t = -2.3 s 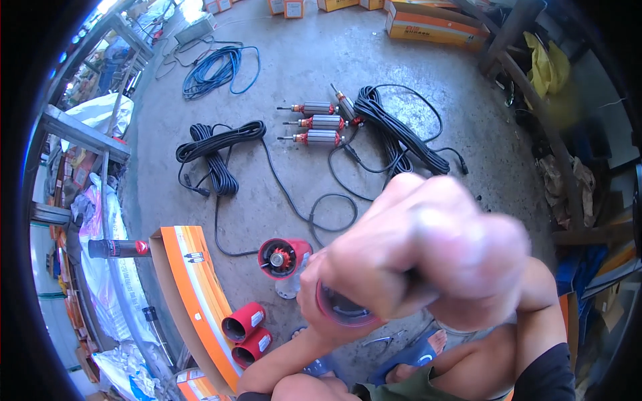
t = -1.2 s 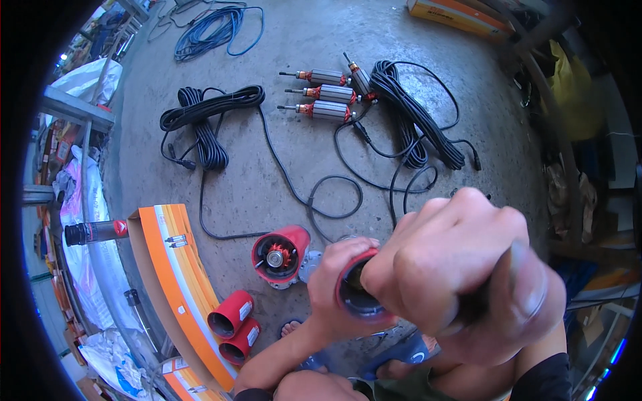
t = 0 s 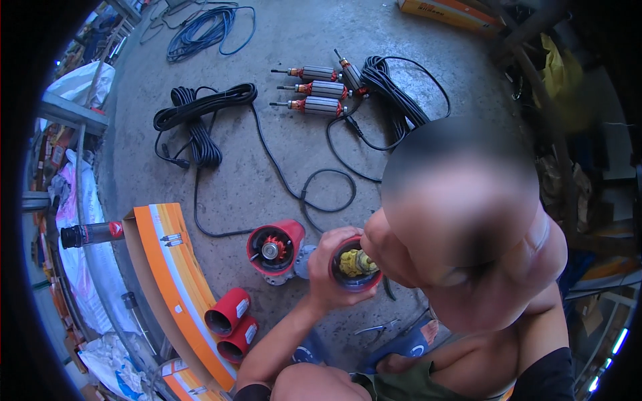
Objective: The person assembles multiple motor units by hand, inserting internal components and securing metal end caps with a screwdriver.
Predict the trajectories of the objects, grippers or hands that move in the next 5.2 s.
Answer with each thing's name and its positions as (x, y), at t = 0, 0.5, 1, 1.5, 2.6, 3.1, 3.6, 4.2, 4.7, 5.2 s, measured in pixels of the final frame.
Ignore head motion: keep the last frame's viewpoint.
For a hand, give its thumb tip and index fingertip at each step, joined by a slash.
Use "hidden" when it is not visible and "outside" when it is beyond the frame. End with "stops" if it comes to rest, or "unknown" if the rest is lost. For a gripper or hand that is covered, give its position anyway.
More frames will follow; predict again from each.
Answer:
yellow-handled screwdriver: (358, 264) (353, 275) (436, 206) hidden (560, 276) (596, 343) hidden hidden (552, 278) (554, 284)
red cylindrical motor housing: (227, 311) (227, 311) (227, 311) (230, 304) (479, 353) (519, 332) (466, 306) (451, 286) (440, 273) (432, 267)
left hand: (381, 282)/(354, 235) (374, 278)/(350, 234) (360, 271)/(334, 235) (240, 312)/(203, 302) (462, 363)/(484, 320) (504, 326)/(515, 299) (473, 297)/(459, 266) (451, 296)/(448, 247) (443, 285)/(438, 244) (432, 279)/(426, 240)

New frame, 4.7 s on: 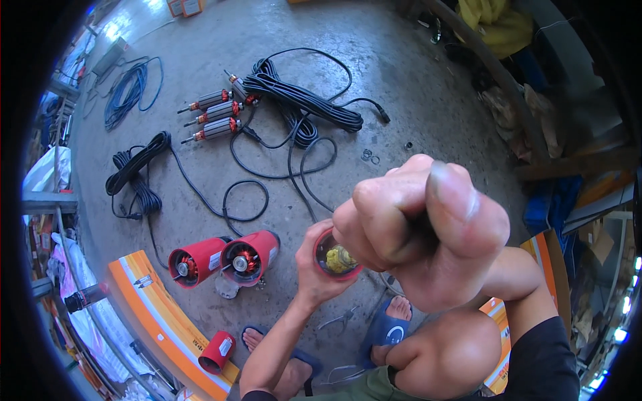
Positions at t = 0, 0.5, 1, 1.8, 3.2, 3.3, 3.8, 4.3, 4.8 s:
yellow-handled screwdriver: (340, 260) (352, 258) (357, 260) (471, 198) (515, 233) (514, 239) (505, 213) (483, 255) hidden
red cylindrical motor housing: (217, 352) (217, 352) (217, 352) (220, 347) (449, 292) (435, 289) (378, 268) (442, 262) (423, 260)
left hand: (363, 265)/(336, 224) (357, 259)/(333, 221) (355, 258)/(340, 224) (228, 364)/(205, 340) (427, 279)/(416, 241) (415, 280)/(407, 238) (384, 289)/(343, 219) (441, 274)/(403, 225) (435, 254)/(398, 215)
right hand: (455, 138)/(413, 250) (479, 129)/(431, 239) (502, 117)/(459, 209) (583, 167)/(571, 198) (605, 244)/(587, 260) (604, 245)/(586, 261) (601, 214)/(590, 235) unknown

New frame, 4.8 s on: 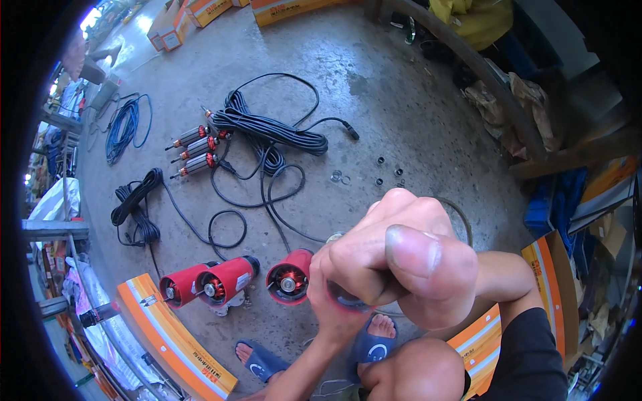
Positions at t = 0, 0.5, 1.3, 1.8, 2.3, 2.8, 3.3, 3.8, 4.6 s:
yellow-handled screwdriver: hidden hidden (346, 274) (342, 274) (346, 271) (443, 254) (425, 289) stops
red cylindrical motor housing: (348, 297) (352, 291) (347, 274) (345, 272) (345, 263) (347, 259) (342, 259) (346, 260) (348, 263)
left hand: (385, 284)/(339, 246) (382, 288)/(337, 244) (378, 280)/(339, 246) (376, 275)/(336, 243) (370, 268)/(338, 236) (363, 261)/(336, 232) (362, 258)/(328, 233) (371, 261)/(332, 232) (333, 356)/(334, 331)
right hand: (392, 243)/(405, 284) (410, 241)/(409, 286) (450, 203)/(422, 272) (439, 185)/(414, 264) (464, 178)/(423, 262) (574, 205)/(524, 251) (396, 232)/(400, 218) (342, 264)/(342, 237) (318, 317)/(312, 302)

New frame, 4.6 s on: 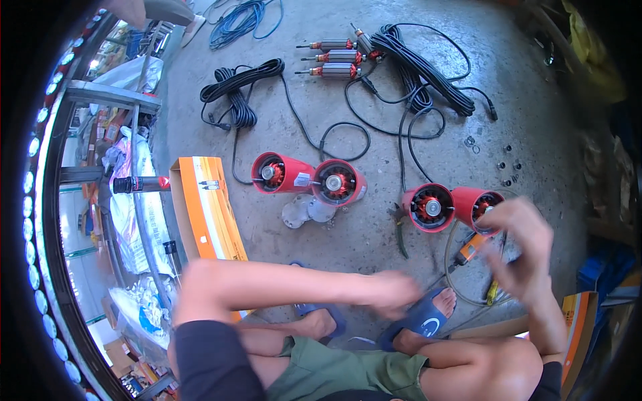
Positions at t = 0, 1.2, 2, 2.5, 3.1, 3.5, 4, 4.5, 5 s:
round metal end cap: (321, 209) (290, 228) (231, 193) (220, 194) (226, 192) (272, 182) (275, 167) (280, 165) (271, 163)
thin metal washer: hidden (482, 144) (276, 149) (279, 164) hidden hidden hidden hidden hidden
left hand: (401, 309)/(415, 284) (295, 242)/(287, 231) (232, 197)/(274, 190) (223, 201)/(265, 192) (235, 200)/(264, 194) (251, 205)/(282, 208) (296, 192)/(247, 151) (300, 188)/(267, 158) (294, 189)/(277, 163)
right hand: (481, 245)/(487, 226) (483, 153)/(490, 147) (294, 172)/(278, 148) (294, 177)/(276, 161) (279, 186)/(257, 161) (280, 179)/(268, 162) (281, 156)/(287, 146) (312, 158)/(305, 145) (310, 163)/(304, 150)

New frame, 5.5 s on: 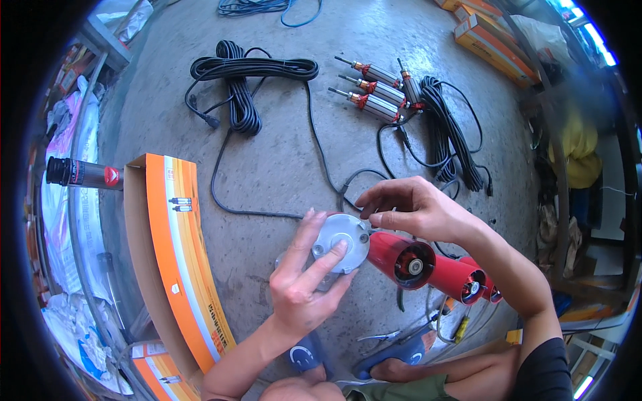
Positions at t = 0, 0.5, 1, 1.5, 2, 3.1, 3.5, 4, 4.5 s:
yellow-handled screwdriver: (462, 325) (459, 328) (456, 330) (454, 332) (602, 260) (376, 274) (372, 264) (399, 240) (388, 242)
left hand: (347, 271)/(346, 244) (354, 269)/(327, 218) (352, 257)/(305, 198) (356, 263)/(302, 198) (368, 250)/(327, 201) (379, 262)/(327, 202) (379, 256)/(328, 201) (374, 255)/(326, 201) (376, 243)/(331, 200)
right hand: (374, 220)/(362, 208) (422, 231)/(418, 216) (461, 320)/(462, 320) (459, 323)/(464, 321) (620, 241)/(618, 203) (377, 231)/(377, 261) (369, 227)/(370, 252) (375, 192)/(381, 236) (380, 190)/(389, 234)

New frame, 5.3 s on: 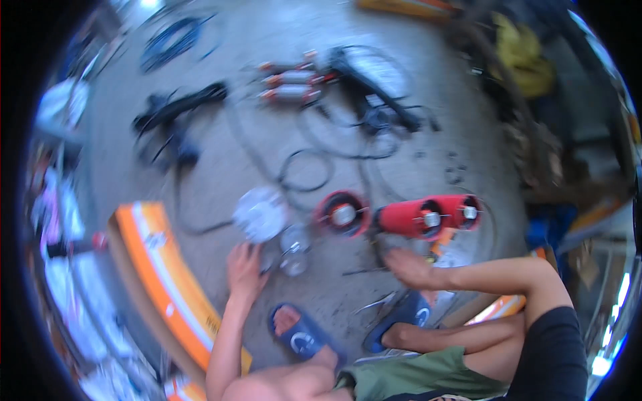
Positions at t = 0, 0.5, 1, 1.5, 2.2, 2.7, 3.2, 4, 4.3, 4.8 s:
yellow-handled screwdriver: (386, 270) (399, 266) stops
round metal end cap: (263, 263) (263, 287) (293, 297) (330, 291) (336, 291) (319, 281) (338, 259) (343, 219) stops
thin metal washer: hidden hidden (414, 153) (407, 148) (336, 214) hidden hidden hidden hidden hidden
left hand: (263, 275)/(256, 246) (245, 278)/(265, 274) (282, 283)/(298, 278) (322, 277)/(340, 272) (325, 277)/(347, 269) (288, 267)/(327, 244) (333, 284)/(315, 245) (359, 245)/(316, 193) (357, 242)/(332, 202) (353, 243)/(341, 211)
right hand: (394, 277)/(388, 268) (434, 156)/(433, 147) (417, 157)/(418, 151) (411, 147)/(407, 145) (349, 228)/(339, 210) (351, 234)/(339, 203) (365, 269)/(364, 248) (361, 212)/(359, 202) (373, 208)/(361, 193) (369, 213)/(356, 199)

